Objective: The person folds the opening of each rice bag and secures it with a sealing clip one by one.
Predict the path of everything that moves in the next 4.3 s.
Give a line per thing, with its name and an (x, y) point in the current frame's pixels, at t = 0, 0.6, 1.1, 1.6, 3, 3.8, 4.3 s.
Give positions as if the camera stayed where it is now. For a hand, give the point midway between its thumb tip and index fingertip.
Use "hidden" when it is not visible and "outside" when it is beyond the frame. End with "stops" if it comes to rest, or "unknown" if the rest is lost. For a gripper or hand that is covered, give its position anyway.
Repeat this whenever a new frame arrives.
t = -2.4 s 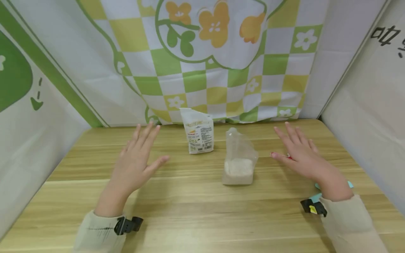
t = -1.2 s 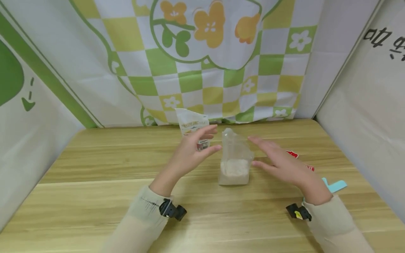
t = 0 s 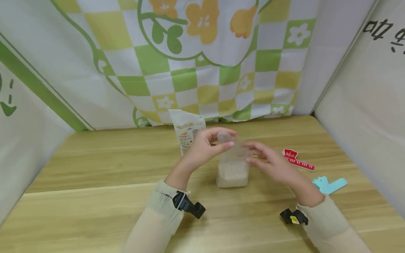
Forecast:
left hand: (229, 139) (230, 141) (229, 142) (229, 145) (235, 147) stops

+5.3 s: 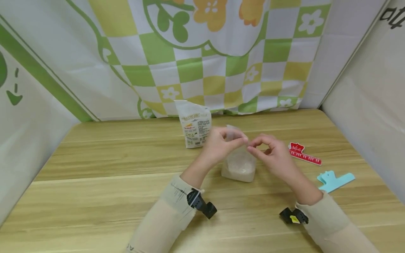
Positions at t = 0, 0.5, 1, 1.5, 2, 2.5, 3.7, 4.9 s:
left hand: (241, 139) (239, 138) (240, 137) (237, 134) (238, 134) (235, 132) (225, 132) (224, 129)

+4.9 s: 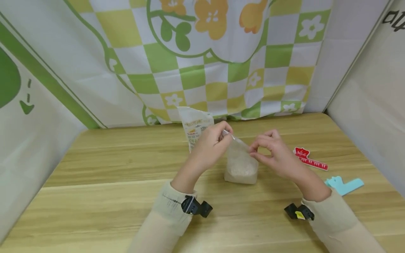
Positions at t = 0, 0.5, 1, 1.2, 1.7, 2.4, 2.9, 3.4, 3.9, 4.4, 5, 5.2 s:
light blue sealing clip: (344, 186) (344, 186) (344, 186) (344, 186) (344, 186) (344, 186) (344, 186) (344, 186) (344, 186) (341, 195) (331, 190) (326, 188)
right hand: (243, 153) (244, 153) (244, 153) (245, 153) (244, 152) (258, 151) (291, 147) (313, 158) (321, 175) (321, 184) (322, 181) (315, 178)

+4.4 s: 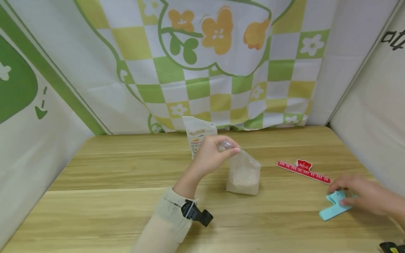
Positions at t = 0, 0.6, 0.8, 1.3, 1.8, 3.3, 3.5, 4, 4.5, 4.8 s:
light blue sealing clip: (339, 206) (328, 200) (323, 197) (302, 182) (280, 166) (265, 168) (266, 168) (266, 166) (265, 163) (265, 162)
right hand: (324, 198) (325, 195) (318, 192) (299, 176) (284, 161) (267, 165) (266, 165) (264, 163) (262, 161) (260, 161)

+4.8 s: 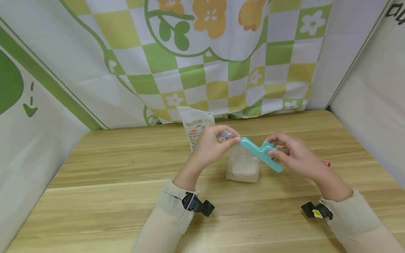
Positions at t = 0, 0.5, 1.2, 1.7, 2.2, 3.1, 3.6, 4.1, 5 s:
light blue sealing clip: (263, 153) (262, 153) (260, 153) (258, 153) (258, 152) (254, 151) (254, 150) stops
left hand: (234, 139) (228, 137) (226, 138) (228, 139) (225, 138) (221, 138) stops
right hand: (259, 149) (259, 148) (257, 148) (256, 147) (255, 147) (252, 146) stops

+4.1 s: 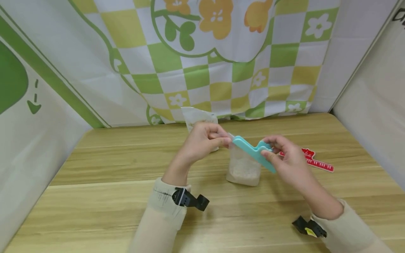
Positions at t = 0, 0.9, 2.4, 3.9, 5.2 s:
clear plastic bag of rice: (244, 164) (244, 164) (244, 163) (247, 158) (258, 141)
light blue sealing clip: (256, 153) (254, 152) (246, 144) (252, 139) (263, 122)
left hand: (225, 140) (224, 139) (225, 141) (232, 163) (243, 145)
right hand: (254, 147) (253, 147) (246, 140) (251, 163) (262, 143)

